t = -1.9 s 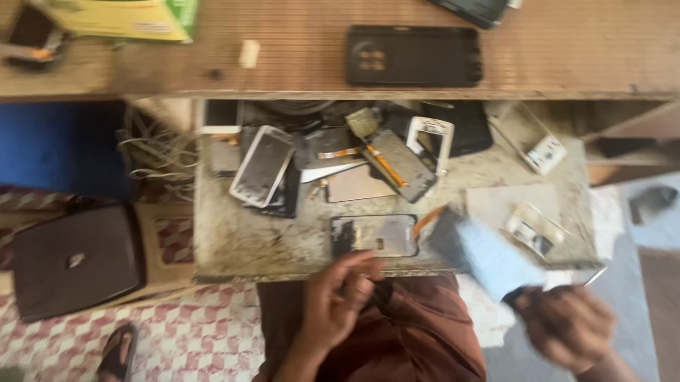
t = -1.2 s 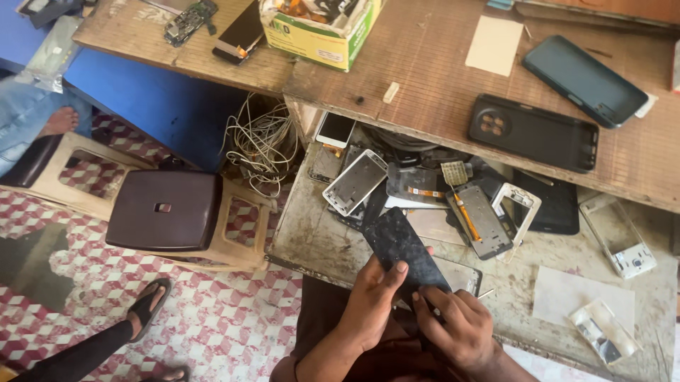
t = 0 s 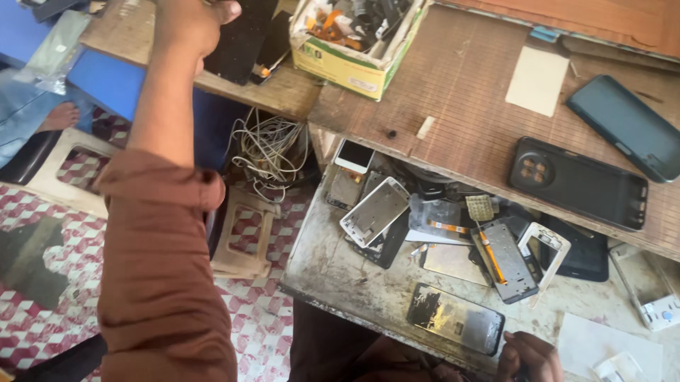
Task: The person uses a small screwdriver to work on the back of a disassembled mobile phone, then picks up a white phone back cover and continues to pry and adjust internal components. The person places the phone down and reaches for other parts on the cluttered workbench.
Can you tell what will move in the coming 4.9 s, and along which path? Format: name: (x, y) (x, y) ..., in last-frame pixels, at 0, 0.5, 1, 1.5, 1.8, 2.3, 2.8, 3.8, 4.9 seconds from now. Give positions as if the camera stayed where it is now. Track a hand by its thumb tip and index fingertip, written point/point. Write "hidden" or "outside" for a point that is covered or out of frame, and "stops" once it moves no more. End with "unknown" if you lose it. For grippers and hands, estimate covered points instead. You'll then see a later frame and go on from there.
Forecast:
cracked black phone screen: (240, 34) (268, 46) (271, 40) stops
black display panel with orange flex cable: (438, 220) (438, 220) (438, 220) (438, 220) (438, 220) (449, 217) (460, 229) (458, 228) (451, 229)
pink and black screwdriver: hidden hidden hidden outside (558, 372) (532, 294) (565, 323) (539, 291) (511, 259)
grey metal phone chassis: (505, 262) (505, 262) (505, 262) (505, 262) (505, 262) (506, 255) (536, 277) (541, 271) (544, 279)
orange screwdriver: (492, 258) (492, 258) (492, 258) (492, 258) (492, 258) (495, 254) (532, 269) (531, 264) (540, 281)
left hand: outside (284, 19)/(271, 12) (269, 132)/(259, 140) (416, 351)/(417, 303) (418, 366)/(434, 311) (433, 263)/(436, 234) (426, 250)/(429, 243) (429, 247)/(428, 219) (436, 261)/(417, 217)
right hand: (511, 331)/(511, 328) (503, 339)/(501, 336) (541, 374)/(530, 344) outside/(569, 364) outside/(566, 357) (491, 296)/(503, 284) (525, 312)/(532, 306) (498, 292)/(503, 277) (466, 278)/(480, 261)

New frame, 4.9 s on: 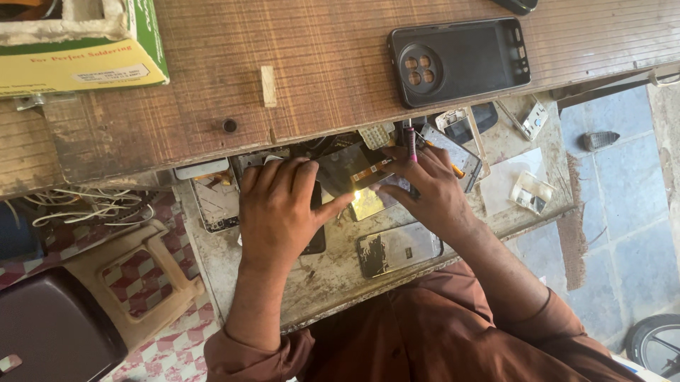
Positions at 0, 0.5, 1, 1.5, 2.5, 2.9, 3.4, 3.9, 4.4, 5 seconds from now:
black display panel with orange flex cable: (353, 170) (352, 164) (390, 182) (407, 188) (177, 268) outside outside outside outside hidden
pink and black screwdriver: (411, 151) (422, 155) (475, 189) (476, 189) (465, 180) (456, 190) (464, 199) (465, 202) (466, 204) (467, 208)
white phone frame with grey metal plate: (260, 207) (262, 208) (265, 202) (274, 203) stops
left hand: (353, 198)/(309, 167) (346, 182)/(307, 157) (367, 218)/(338, 175) (367, 203)/(375, 169) (181, 274)/(209, 272) outside outside outside outside outside
right hand: (384, 190)/(389, 169) (400, 170)/(401, 172) (427, 188)/(438, 195) (438, 199)/(443, 201) (439, 197)/(440, 196) (429, 204)/(432, 199) (435, 199)/(435, 191) (437, 211)/(439, 205) (441, 212)/(442, 207) (440, 214)/(443, 211)

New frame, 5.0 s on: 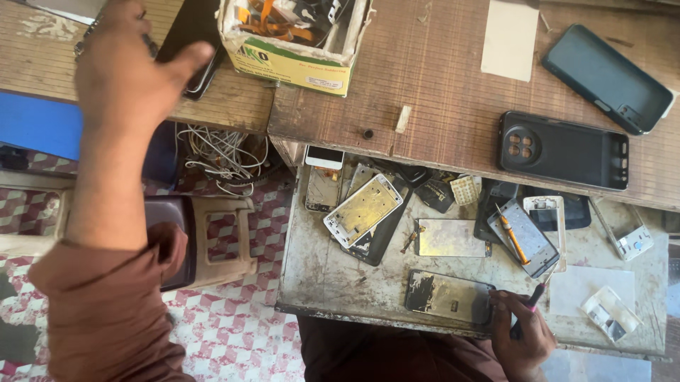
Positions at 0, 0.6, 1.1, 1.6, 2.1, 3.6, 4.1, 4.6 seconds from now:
pink and black screwdriver: (533, 300) (535, 305) (535, 301) (536, 303) (541, 308) (552, 362) (486, 342) (478, 343)
left hand: (200, 52)/(140, 10) (190, 103)/(170, 104) (179, 102)/(177, 108) (177, 149)/(176, 148) (210, 170)/(214, 168) (385, 339)/(384, 318) (416, 337)/(424, 295) (415, 339)/(419, 296)
right hand: (502, 294)/(505, 292) (505, 299)/(508, 294) (504, 297)/(505, 293) (503, 299)/(506, 297) (506, 300)/(511, 298) (567, 376)/(531, 344) (464, 337)/(467, 314) (444, 327)/(449, 309)

